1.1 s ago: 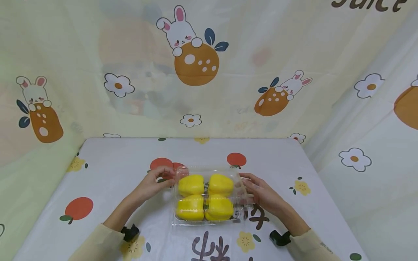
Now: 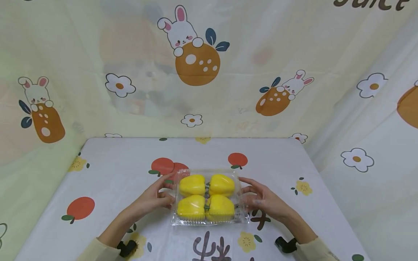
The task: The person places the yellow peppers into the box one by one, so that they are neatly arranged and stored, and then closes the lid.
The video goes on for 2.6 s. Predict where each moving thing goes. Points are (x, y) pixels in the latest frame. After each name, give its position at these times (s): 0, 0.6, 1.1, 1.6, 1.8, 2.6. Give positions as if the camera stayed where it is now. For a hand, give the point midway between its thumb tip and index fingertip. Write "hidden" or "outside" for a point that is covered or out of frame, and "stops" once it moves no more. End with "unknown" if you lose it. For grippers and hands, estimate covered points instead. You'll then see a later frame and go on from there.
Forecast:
clear plastic box of yellow peppers: (208, 197) (208, 198) (207, 197) (207, 191) (206, 189) (205, 178)
left hand: (183, 183) (184, 197) (184, 212) (182, 212) (182, 210) (183, 198)
right hand: (247, 187) (249, 192) (249, 195) (247, 192) (246, 191) (243, 196)

